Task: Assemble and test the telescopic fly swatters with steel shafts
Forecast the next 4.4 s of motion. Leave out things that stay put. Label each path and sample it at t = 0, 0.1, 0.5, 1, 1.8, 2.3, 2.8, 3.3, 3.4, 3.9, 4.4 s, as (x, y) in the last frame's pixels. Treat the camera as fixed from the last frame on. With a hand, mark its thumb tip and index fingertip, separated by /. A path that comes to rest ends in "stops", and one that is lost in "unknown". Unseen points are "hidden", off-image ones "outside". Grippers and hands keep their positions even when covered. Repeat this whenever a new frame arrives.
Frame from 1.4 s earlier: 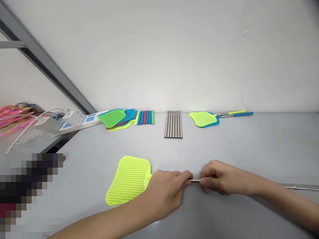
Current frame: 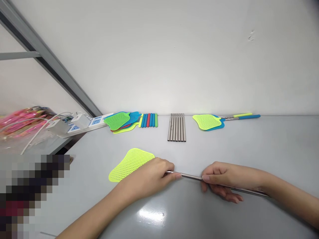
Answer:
lime-green telescopic fly swatter with steel shaft: (195, 177) (195, 177) (196, 171) (197, 156) (202, 175) (201, 176) stops
left hand: (181, 174)/(167, 184) (181, 174)/(166, 183) (179, 167)/(164, 173) (168, 154)/(160, 164) (184, 175)/(176, 183) (184, 176)/(177, 183) (185, 176)/(177, 183) (185, 174)/(178, 183) (185, 174)/(178, 183) (184, 175)/(177, 183) (183, 178)/(179, 185)
right hand: (205, 179)/(206, 194) (205, 179)/(205, 193) (206, 171)/(205, 184) (219, 155)/(228, 166) (212, 174)/(226, 187) (210, 177)/(224, 191) (210, 174)/(222, 191) (210, 175)/(216, 189) (210, 175)/(216, 189) (210, 175)/(212, 188) (210, 178)/(212, 190)

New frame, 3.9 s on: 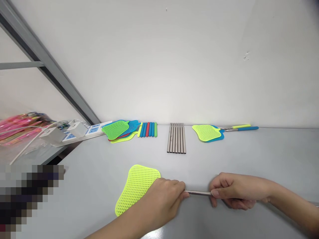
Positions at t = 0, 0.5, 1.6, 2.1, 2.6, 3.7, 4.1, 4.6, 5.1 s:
lime-green telescopic fly swatter with steel shaft: (204, 193) (204, 195) (201, 196) (202, 180) (206, 174) (206, 174) (206, 174) (207, 175) (209, 181)
left hand: (186, 192)/(179, 202) (185, 197)/(180, 204) (194, 201)/(184, 206) (173, 166)/(178, 159) (164, 158)/(157, 144) (168, 162)/(161, 145) (169, 163)/(161, 146) (168, 163)/(162, 147) (170, 166)/(163, 154)
right hand: (213, 193)/(216, 207) (213, 196)/(216, 211) (208, 198)/(211, 213) (210, 183)/(211, 196) (212, 174)/(213, 188) (213, 174)/(214, 186) (213, 174)/(214, 186) (213, 174)/(213, 187) (214, 181)/(220, 196)

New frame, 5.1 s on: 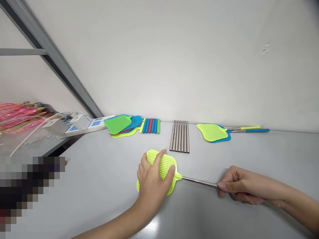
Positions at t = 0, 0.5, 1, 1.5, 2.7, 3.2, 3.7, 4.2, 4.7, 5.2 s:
lime-green telescopic fly swatter with steel shaft: (213, 185) (212, 189) (213, 194) (215, 189) (227, 196) (227, 196) (226, 196) (223, 190) (223, 160) (224, 178)
left hand: (172, 165)/(165, 152) (171, 168)/(166, 156) (174, 173)/(169, 160) (169, 161)/(165, 146) (172, 161)/(180, 168) (173, 162)/(181, 169) (173, 162)/(181, 169) (170, 159)/(179, 166) (165, 152)/(176, 156) (168, 157)/(178, 161)
right hand: (219, 185)/(225, 201) (216, 190)/(224, 206) (213, 194)/(222, 212) (214, 189)/(224, 207) (217, 188)/(225, 209) (216, 188)/(224, 208) (216, 185)/(220, 205) (215, 176)/(220, 194) (221, 177)/(211, 186) (224, 170)/(230, 206)

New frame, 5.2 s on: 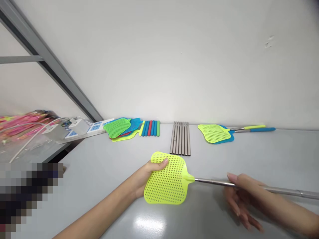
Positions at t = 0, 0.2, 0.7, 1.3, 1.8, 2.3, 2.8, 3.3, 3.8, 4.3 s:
lime-green telescopic fly swatter with steel shaft: (227, 184) (228, 189) (233, 190) (240, 191) (249, 192) (253, 195) (253, 189) (231, 170) (218, 167) (220, 168)
left hand: (168, 162)/(178, 165) (168, 162)/(176, 166) (171, 168)/(178, 172) (176, 171)/(184, 172) (180, 174)/(187, 173) (180, 175)/(186, 172) (179, 170)/(189, 171) (167, 156)/(173, 158) (157, 148)/(160, 150) (160, 150)/(165, 153)
right hand: (227, 175)/(235, 214) (227, 180)/(235, 222) (229, 178)/(240, 224) (225, 178)/(238, 226) (225, 179)/(235, 227) (225, 178)/(237, 231) (223, 176)/(231, 212) (238, 160)/(255, 184) (243, 158)/(258, 183) (244, 157)/(258, 181)

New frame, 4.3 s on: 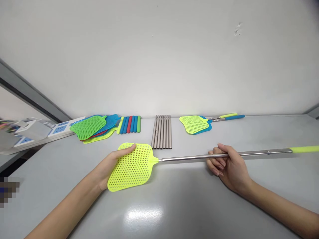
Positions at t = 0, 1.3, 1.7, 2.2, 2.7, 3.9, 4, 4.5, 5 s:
lime-green telescopic fly swatter with steel shaft: (198, 157) (203, 158) (205, 159) (207, 161) (207, 161) (190, 147) (193, 143) (197, 149) (196, 163)
left hand: (138, 147)/(145, 150) (146, 154)/(150, 151) (149, 156)/(151, 155) (151, 158)/(152, 157) (149, 156)/(155, 158) (125, 139)/(130, 140) (125, 139)/(128, 136) (159, 169)/(162, 162) (163, 180)/(158, 193)
right hand: (218, 144)/(229, 164) (225, 145)/(234, 161) (225, 145)/(235, 161) (226, 145)/(236, 161) (227, 144)/(236, 162) (236, 136)/(235, 134) (242, 132)/(243, 130) (248, 128)/(255, 129) (241, 132)/(255, 141)

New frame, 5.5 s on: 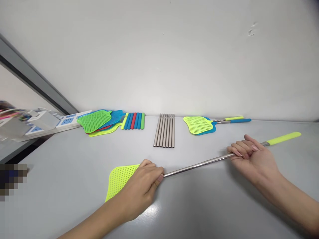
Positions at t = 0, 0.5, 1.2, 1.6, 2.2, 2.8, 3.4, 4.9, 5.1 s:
lime-green telescopic fly swatter with steel shaft: (196, 166) (197, 168) (189, 166) (187, 167) (187, 166) (187, 166) (187, 166) (190, 153) (190, 153)
left hand: (163, 177)/(156, 189) (162, 179)/(156, 190) (156, 171)/(150, 181) (161, 171)/(150, 178) (161, 172)/(149, 179) (161, 172)/(150, 179) (161, 172)/(149, 179) (152, 160)/(153, 162) (153, 160)/(154, 162)
right hand: (244, 138)/(255, 152) (246, 142)/(258, 158) (230, 149)/(241, 160) (225, 151)/(236, 160) (225, 150)/(237, 161) (223, 149)/(236, 161) (223, 146)/(236, 161) (203, 170)/(203, 173) (205, 170)/(205, 171)

